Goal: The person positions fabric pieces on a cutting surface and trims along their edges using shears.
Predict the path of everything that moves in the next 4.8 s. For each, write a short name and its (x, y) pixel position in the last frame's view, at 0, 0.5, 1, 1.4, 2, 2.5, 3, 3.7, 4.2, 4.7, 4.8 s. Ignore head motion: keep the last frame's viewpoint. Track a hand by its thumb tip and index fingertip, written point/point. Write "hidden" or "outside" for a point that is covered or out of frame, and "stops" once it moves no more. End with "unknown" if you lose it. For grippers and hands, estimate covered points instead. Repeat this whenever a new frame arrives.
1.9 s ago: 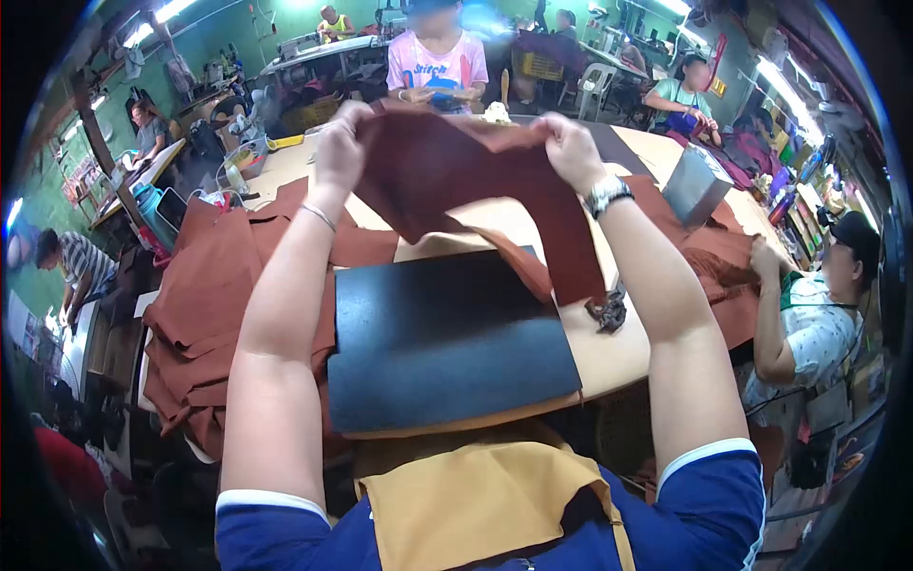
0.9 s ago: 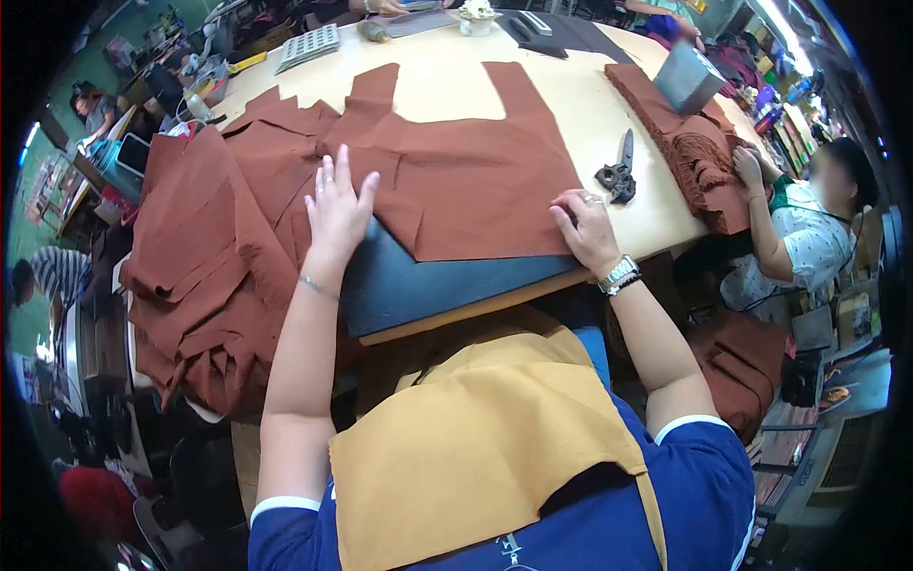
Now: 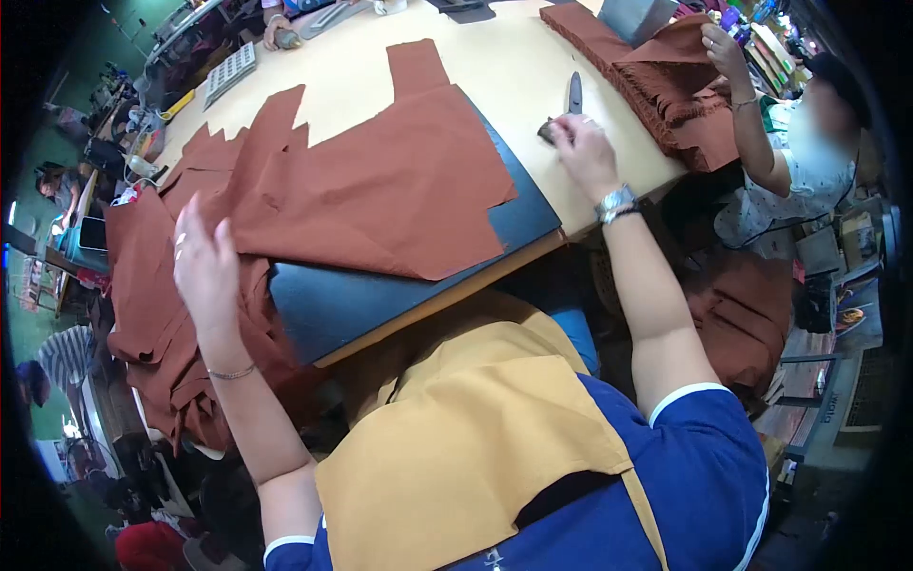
rust-brown U-shaped fabric panel: (378, 193) (361, 180) (356, 176) (362, 188) (360, 190) (359, 190) (361, 193) (362, 200) (370, 203) (370, 216) (369, 219)
large shears with cloth-wrapped handles: (571, 111) (573, 115) (549, 221) (530, 230) (532, 236) (534, 233) (528, 228) stops
left hand: (219, 221)/(199, 192) (429, 199)/(404, 150) (442, 196)/(451, 176) (452, 216)/(460, 196) unknown
right hand: (553, 127)/(558, 125) (567, 124)/(575, 139) (582, 243)/(568, 267) (570, 255)/(548, 270) (552, 275)/(553, 282) (553, 266)/(556, 280) (547, 262)/(549, 276) (542, 254)/(540, 270) (541, 246)/(536, 266) (543, 231)/(534, 257) (543, 240)/(536, 262)

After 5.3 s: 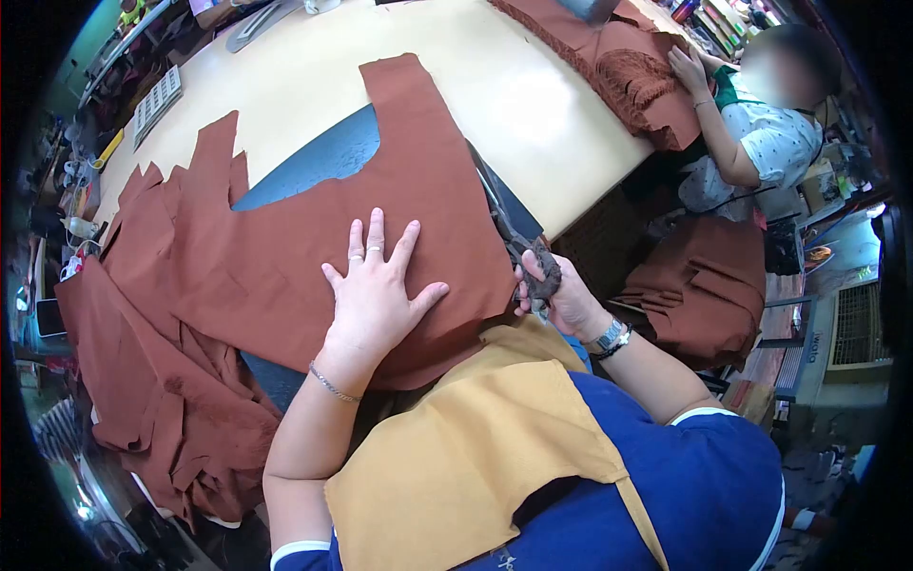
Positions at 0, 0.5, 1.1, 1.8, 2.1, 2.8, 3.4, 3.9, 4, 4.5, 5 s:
rust-brown U-shaped fabric panel: (330, 262) (325, 265) (323, 277) (332, 303) hidden hidden (330, 305) stops
large shears with cloth-wrapped handles: (514, 240) (514, 239) (509, 239) (490, 227) (468, 215) (451, 197) (451, 189) (454, 193) (454, 191) (453, 186) (450, 173)
right hand: (526, 256)/(522, 275) (526, 249)/(521, 272) (521, 254)/(516, 270) (520, 234)/(502, 274) (490, 216)/(483, 252) (462, 201)/(465, 231) (466, 190)/(469, 226) (463, 202)/(467, 227) (459, 198)/(464, 223) (457, 194)/(464, 216) (454, 175)/(461, 199)

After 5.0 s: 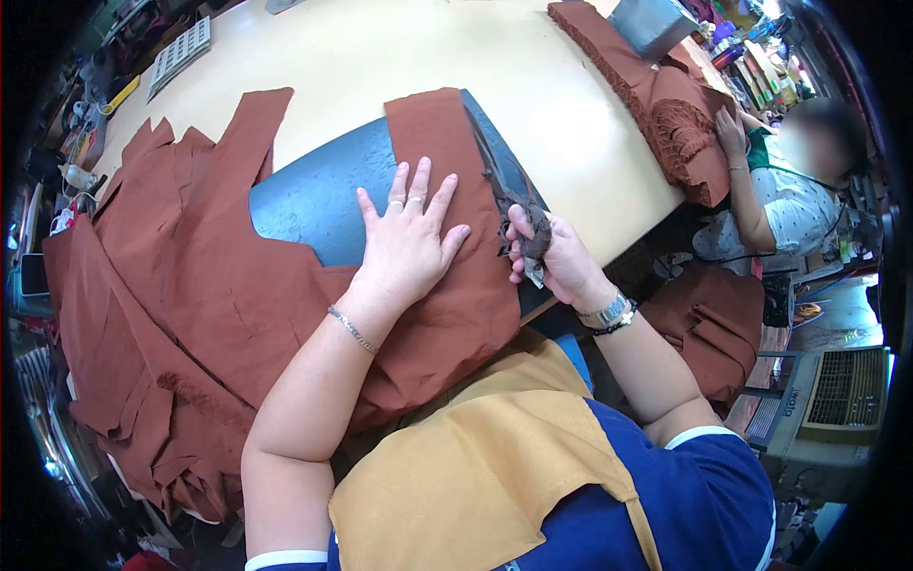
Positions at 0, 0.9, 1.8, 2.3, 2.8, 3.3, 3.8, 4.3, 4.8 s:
rust-brown U-shaped fabric panel: (350, 311) (349, 308) (346, 307) (344, 306) (325, 335) (325, 335) (214, 354) stops
large shears with cloth-wrapped handles: (511, 203) (506, 170) (505, 156) (509, 157) (562, 177) (562, 176) (572, 183) (571, 294) (538, 311)
right hand: (517, 207)/(515, 232) (515, 174)/(510, 205) (515, 156)/(509, 188) (516, 162)/(510, 183) (553, 200)/(539, 208) (559, 198)/(543, 209) (572, 201)/(550, 208) (606, 320)/(589, 341) (572, 342)/(561, 357)

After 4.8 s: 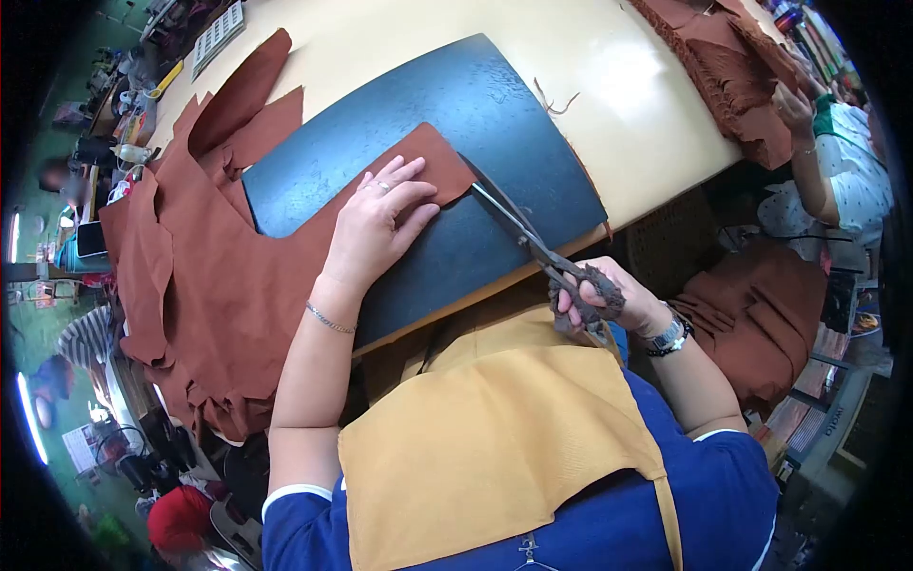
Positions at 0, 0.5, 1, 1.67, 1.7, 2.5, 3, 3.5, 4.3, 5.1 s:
rust-brown U-shaped fabric panel: (240, 278) (239, 279) (239, 276) (235, 266) (235, 265) (238, 265) (236, 267) (232, 258) (315, 110) (297, 153)
large shears with cloth-wrapped handles: (544, 253) (542, 247) (555, 250) (548, 246) (548, 246) (550, 247) (545, 239) (551, 236) (590, 246) (584, 279)
left hand: (429, 208)/(426, 190) (433, 214)/(429, 191) (438, 218)/(432, 194) (453, 233)/(445, 205) (453, 233)/(445, 205) (467, 249)/(460, 217) (471, 257)/(469, 220) (326, 262)/(284, 234) (351, 148)/(336, 92) (421, 260)/(424, 236)
right hand: (576, 291)/(570, 308) (564, 284)/(569, 296) (577, 294)/(579, 300) (565, 290)/(566, 297) (564, 289)/(565, 296) (565, 287)/(568, 296) (562, 278)/(567, 291) (556, 300)/(561, 304) (588, 303)/(591, 309) (639, 320)/(627, 331)

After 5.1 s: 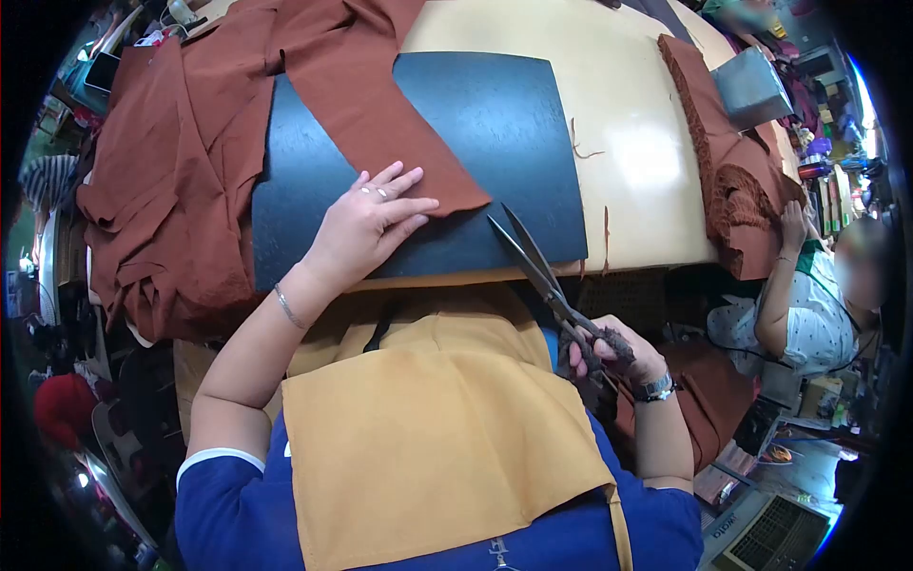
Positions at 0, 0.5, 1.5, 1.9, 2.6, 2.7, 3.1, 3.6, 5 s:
rust-brown U-shaped fabric panel: (349, 79) (358, 78) (358, 84) (363, 86) (366, 93) (366, 94) (369, 98) (373, 83) hidden
large shears with cloth-wrapped handles: (556, 300) (550, 272) (541, 259) (535, 258) (527, 252) (528, 255) (523, 256) (524, 257) (517, 252)
left hand: (419, 224)/(430, 204) (422, 232)/(436, 215) (423, 228)/(430, 195) (425, 234)/(394, 140) unknown
right hand: (596, 349)/(576, 361) (569, 314)/(572, 328) (559, 296)/(566, 311) (556, 300)/(559, 314) (547, 294)/(550, 309) (547, 295)/(550, 309) (538, 294)/(543, 308) (540, 296)/(542, 312) (528, 284)/(533, 303)

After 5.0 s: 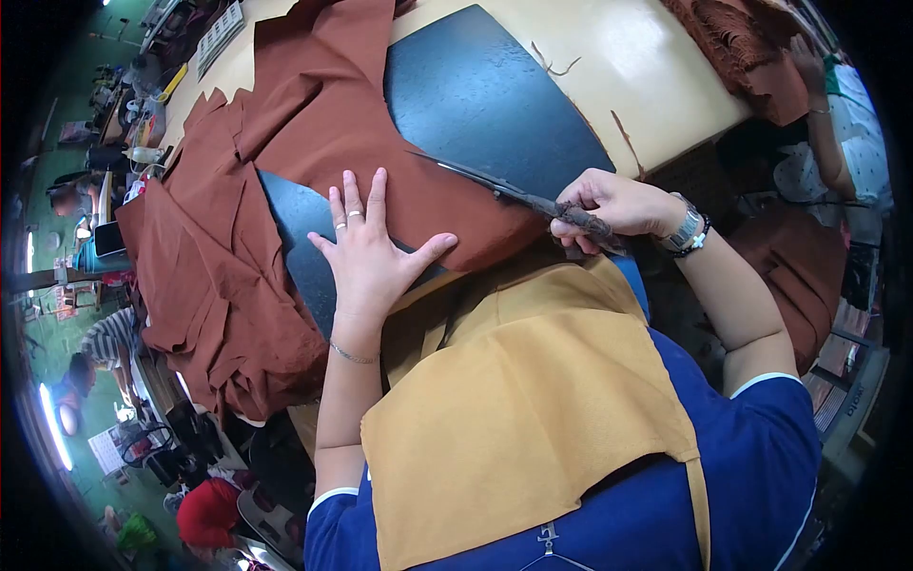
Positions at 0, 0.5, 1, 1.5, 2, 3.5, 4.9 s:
rust-brown U-shaped fabric panel: hidden hidden (340, 132) (333, 107) (329, 143) (341, 131) (352, 149)
large shears with cloth-wrapped handles: (531, 201) (527, 204) (524, 208) (516, 211) (507, 211) (502, 216) (517, 207)
right hand: (554, 229)/(572, 245) (552, 233)/(571, 246) (546, 237)/(559, 253) (548, 243)/(561, 261) (540, 233)/(557, 252) (530, 235)/(536, 262) (542, 226)/(544, 257)

